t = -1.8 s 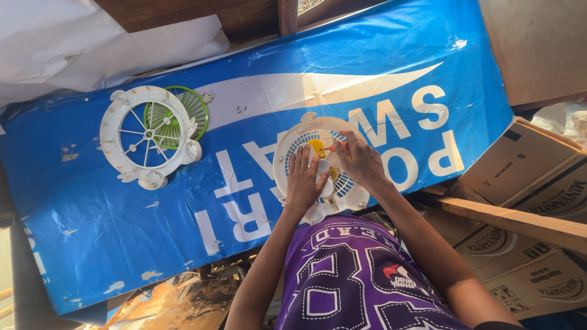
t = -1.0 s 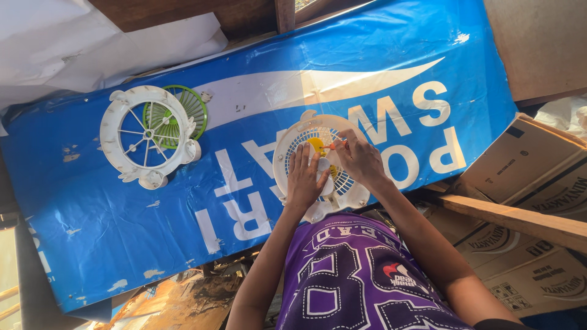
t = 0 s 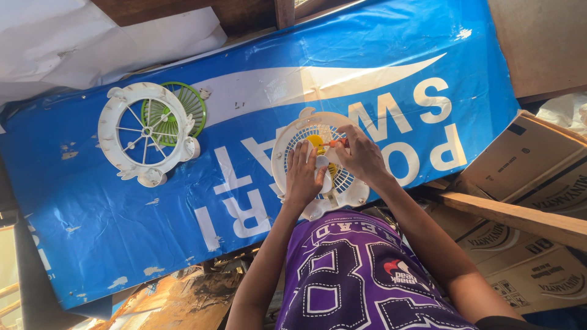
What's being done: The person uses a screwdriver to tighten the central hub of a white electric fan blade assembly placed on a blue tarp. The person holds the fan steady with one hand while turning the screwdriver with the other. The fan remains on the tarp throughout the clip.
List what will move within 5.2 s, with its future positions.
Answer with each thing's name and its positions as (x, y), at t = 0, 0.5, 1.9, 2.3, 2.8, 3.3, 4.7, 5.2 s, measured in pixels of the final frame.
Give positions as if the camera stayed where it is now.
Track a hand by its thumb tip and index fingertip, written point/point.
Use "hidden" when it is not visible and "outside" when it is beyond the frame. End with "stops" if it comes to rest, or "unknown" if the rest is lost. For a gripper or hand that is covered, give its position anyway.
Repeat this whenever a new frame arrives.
right hand: (338, 142)/(342, 133) (337, 139)/(342, 135) (335, 144)/(336, 129) (335, 144)/(337, 129) (337, 140)/(339, 133) (332, 144)/(334, 144) (335, 140)/(339, 136) (334, 142)/(336, 130)

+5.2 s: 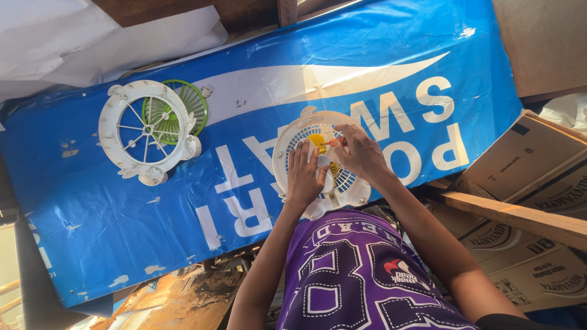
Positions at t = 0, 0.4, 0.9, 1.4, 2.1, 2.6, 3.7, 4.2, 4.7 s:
small orange-handled screwdriver: (335, 142) (335, 142) (335, 142) (335, 141) (334, 142) (336, 141) (329, 142) (319, 141) (312, 140)
left hand: (326, 168)/(316, 148) (326, 168)/(316, 147) (327, 168)/(315, 148) (326, 167)/(316, 148) (326, 167)/(315, 147) (336, 159)/(338, 140) (334, 154)/(341, 138) (327, 146)/(324, 134) (321, 152)/(315, 135)
right hand: (336, 142)/(338, 130) (336, 141)/(340, 130) (336, 143)/(342, 133) (337, 140)/(342, 134) (336, 144)/(341, 132) (334, 151)/(341, 136) (353, 158)/(362, 135) (347, 163)/(346, 139) (351, 160)/(346, 136)

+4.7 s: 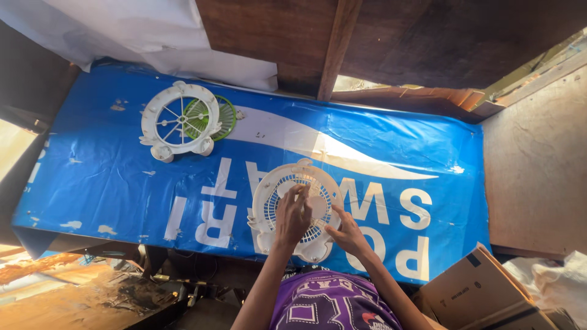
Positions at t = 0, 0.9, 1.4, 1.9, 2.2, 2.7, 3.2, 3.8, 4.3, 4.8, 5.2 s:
small orange-handled screwdriver: (304, 189) (306, 188) (307, 188) (309, 189) (308, 188) (307, 187) (309, 189) (309, 189) (309, 187) (316, 191) (317, 190)
left hand: (306, 202)/(308, 186) (308, 201)/(312, 186) (311, 200)/(313, 188) (311, 199)/(315, 187) (311, 198)/(314, 186) (309, 199)/(311, 185) (310, 200)/(314, 187) (310, 201)/(312, 187) (310, 199)/(312, 185) (315, 208)/(309, 185) (310, 216)/(308, 194)
right hand: (326, 228)/(333, 208) (327, 227)/(332, 206) (326, 226)/(331, 205) (316, 218)/(330, 178) (317, 218)/(328, 177) (318, 218)/(330, 178) (318, 218)/(330, 178) (319, 217)/(331, 178) (321, 210)/(331, 180) (317, 192)/(317, 183) (318, 187)/(318, 177)

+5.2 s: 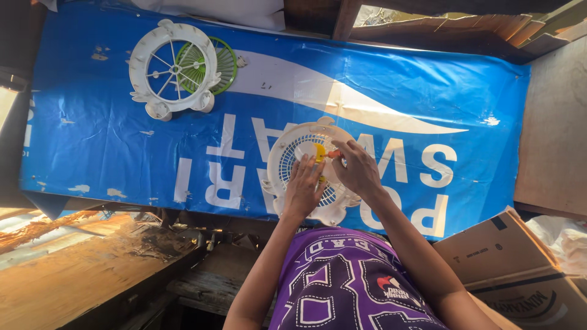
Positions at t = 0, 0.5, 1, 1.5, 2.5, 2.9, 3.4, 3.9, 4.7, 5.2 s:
left hand: (325, 181)/(322, 158) (320, 184)/(323, 160) (318, 186)/(319, 159) (314, 188)/(320, 159) (314, 188)/(320, 161) (314, 187)/(319, 161) stops
right hand: (335, 152)/(334, 141) (338, 149)/(342, 146) (334, 150)/(340, 140) (334, 152)/(338, 148) (333, 153)/(340, 146) (337, 152)/(345, 147) (337, 151)/(341, 146) (335, 153)/(341, 145) (337, 154)/(343, 152) (335, 156)/(339, 145)

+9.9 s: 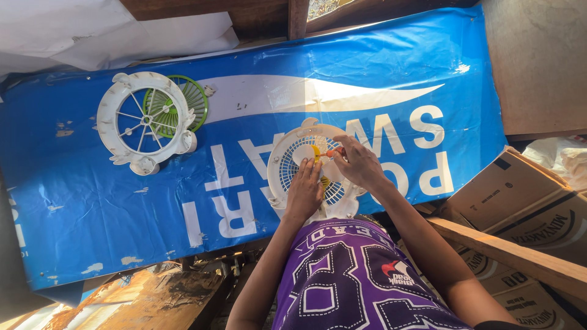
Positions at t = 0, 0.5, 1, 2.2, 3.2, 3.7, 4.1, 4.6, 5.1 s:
left hand: (320, 185)/(318, 162) (321, 186)/(320, 161) (330, 176)/(327, 152) (318, 184)/(314, 162) stops

